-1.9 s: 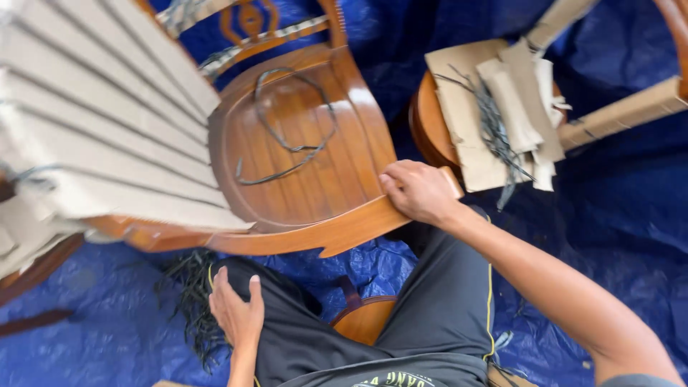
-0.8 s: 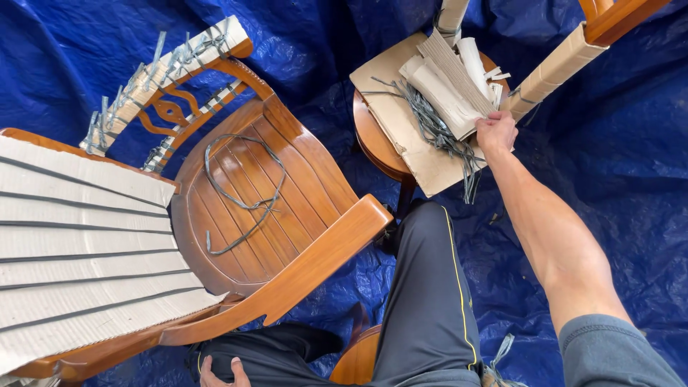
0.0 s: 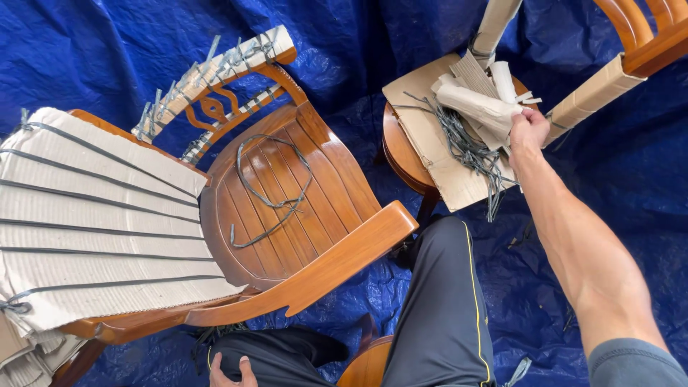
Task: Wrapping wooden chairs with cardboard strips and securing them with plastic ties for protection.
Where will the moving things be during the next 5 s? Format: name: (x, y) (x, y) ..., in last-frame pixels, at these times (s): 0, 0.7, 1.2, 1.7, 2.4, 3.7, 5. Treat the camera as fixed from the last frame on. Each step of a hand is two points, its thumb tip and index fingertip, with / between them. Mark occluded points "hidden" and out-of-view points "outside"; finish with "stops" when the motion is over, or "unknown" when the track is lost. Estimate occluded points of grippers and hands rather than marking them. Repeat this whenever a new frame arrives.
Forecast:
corrugated cardboard strip: (478, 109) (280, 309) (240, 333) (217, 342) (252, 310) (274, 300) (276, 305)
left hand: (242, 358)/(216, 357) (240, 347)/(248, 324) (214, 328)/(218, 325) (208, 332)/(201, 331) (265, 319)/(245, 296) (268, 319)/(265, 284) (280, 313)/(259, 297)
right hand: (511, 115)/(513, 114) (329, 266)/(329, 256) (287, 310)/(281, 294) (259, 340)/(251, 307) (275, 319)/(268, 292) (490, 133)/(492, 131) (306, 181)/(311, 181)

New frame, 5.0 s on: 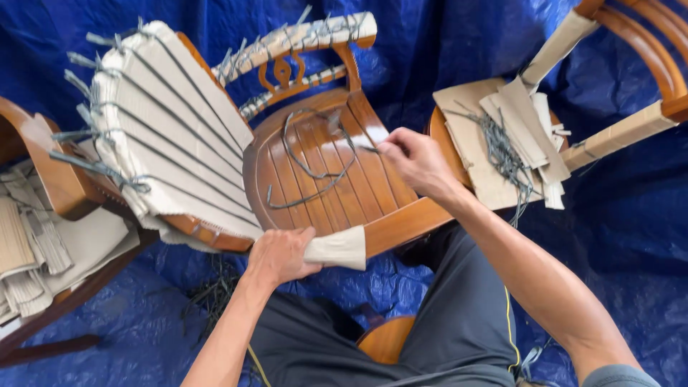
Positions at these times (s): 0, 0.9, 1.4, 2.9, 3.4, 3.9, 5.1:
corrugated cardboard strip: (328, 249) (308, 252) (309, 257) (289, 263) (304, 263) (309, 271) (307, 261)
grey plastic tie: (368, 148) (300, 224) (305, 202) (289, 225) (319, 203) (318, 268) (271, 281)
left hand: (320, 264)/(304, 244) (321, 268)/(298, 242) (318, 274)/(288, 246) (302, 287)/(265, 244) (281, 272)/(267, 249) (275, 277)/(256, 248) (267, 275)/(262, 283)
right hand: (387, 140)/(387, 144) (302, 222)/(301, 217) (313, 206)/(309, 204) (293, 220)/(289, 215) (312, 195)/(308, 194) (270, 265)/(277, 251) (277, 274)/(295, 232)

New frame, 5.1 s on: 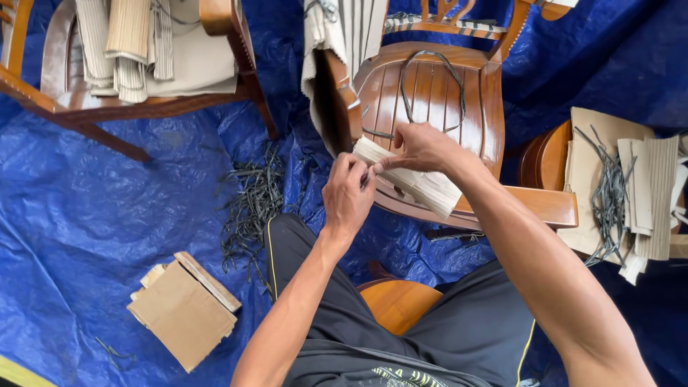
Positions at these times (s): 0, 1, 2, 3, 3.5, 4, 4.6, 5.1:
corrugated cardboard strip: (409, 178) (438, 183) (426, 184) (443, 188) (443, 186) (433, 187) stops
grey plastic tie: (368, 177) (377, 163) (381, 141) (379, 148) (369, 149) (362, 159) (364, 146) (354, 156)
left hand: (372, 169)/(365, 173) (371, 165)/(365, 160) (370, 178)/(373, 182) (371, 175)/(366, 182) (368, 171)/(362, 175) (375, 159)/(366, 162) (380, 145)/(366, 133) (321, 148)/(339, 148)
right hand: (377, 175)/(403, 151) (385, 158)/(378, 150) (395, 140)/(390, 145) (387, 153)/(381, 152) (383, 155)/(384, 148) (373, 160)/(373, 153) (366, 158)/(371, 160) (369, 143)/(374, 154)

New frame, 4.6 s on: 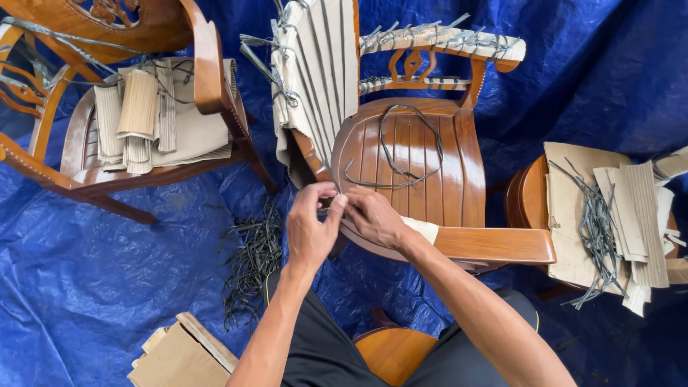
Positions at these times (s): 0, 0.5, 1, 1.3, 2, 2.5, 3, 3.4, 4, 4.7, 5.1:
grey plastic tie: (334, 196) (330, 204) (350, 206) (353, 207) (354, 214) (348, 215) (348, 211) (352, 214) (354, 212) (360, 214) (351, 214)
left hand: (344, 195)/(332, 185) (299, 200)/(317, 198) (343, 207)/(344, 206) (345, 213)/(342, 214) (341, 210)/(348, 215) (341, 222)/(343, 225) (330, 218)/(335, 216) (326, 215)/(337, 227) (336, 215)/(346, 224) (335, 218)/(347, 225) (334, 230)/(347, 240)
right hand: (340, 206)/(346, 207) (341, 192)/(349, 200) (352, 202)/(350, 208) (351, 212)/(347, 208) (351, 216)/(350, 211) (359, 203)/(357, 204) (362, 188)/(364, 193) (365, 181)/(368, 193) (361, 208)/(362, 205) (366, 212)/(366, 211) (362, 212)/(362, 215)

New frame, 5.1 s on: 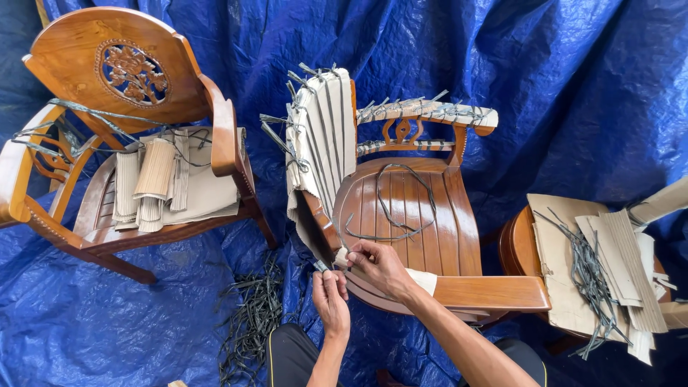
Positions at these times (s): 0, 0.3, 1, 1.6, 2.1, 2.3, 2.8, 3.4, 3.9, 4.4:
grey plastic tie: (342, 256) (350, 244) (350, 258) (348, 241) (346, 240) (346, 236) (344, 239) (344, 236) (347, 228) (344, 224)
left hand: (326, 273)/(338, 282) (351, 249)/(348, 249) (347, 264)/(346, 245) (347, 245)/(335, 236) (341, 237)/(343, 231) (340, 238)/(339, 235) (336, 244)/(333, 243) (335, 248)/(331, 245) (340, 238)/(337, 231) (348, 233)/(347, 225)
right hand: (352, 254)/(352, 257) (351, 259)/(349, 256) (350, 258)/(353, 261) (349, 240)/(350, 231) (347, 237)/(355, 231) (348, 233)/(353, 229) (353, 222)/(356, 223) (361, 211)/(362, 212) (370, 203)/(372, 200) (369, 201)/(369, 198)

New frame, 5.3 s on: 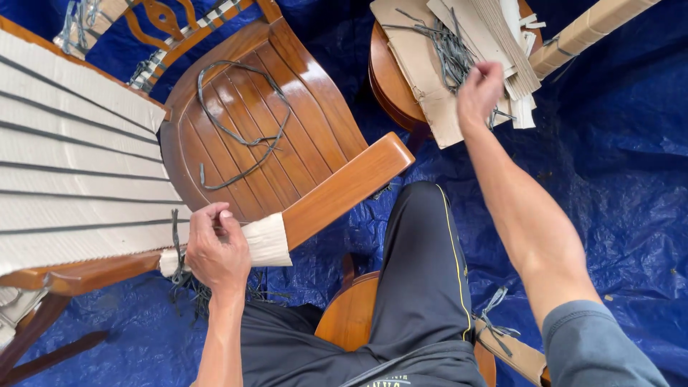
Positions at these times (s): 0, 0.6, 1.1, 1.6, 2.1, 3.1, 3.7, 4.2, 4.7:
corrugated cardboard strip: (247, 244) (255, 241) (248, 246) (225, 265) (181, 299) stops
grey plastic tie: hidden (477, 44) (504, 4) (250, 154) (195, 247) (232, 241) (235, 233) (237, 225) (234, 232)
left hand: (224, 213)/(223, 207) (232, 210)/(233, 205) (228, 214)/(228, 209) (204, 250)/(210, 244) (209, 284)/(228, 281) (225, 255)/(223, 257) (243, 233)/(247, 233) (243, 210)/(243, 210) (243, 219)/(242, 208)
right hand: (477, 67)/(479, 66) (500, 71)/(502, 76) (508, 16)/(501, 21) (272, 204)/(271, 207) (231, 299)/(230, 287) (218, 226)/(232, 227) (219, 223)/(235, 223) (218, 225)/(229, 230) (217, 232)/(219, 235)

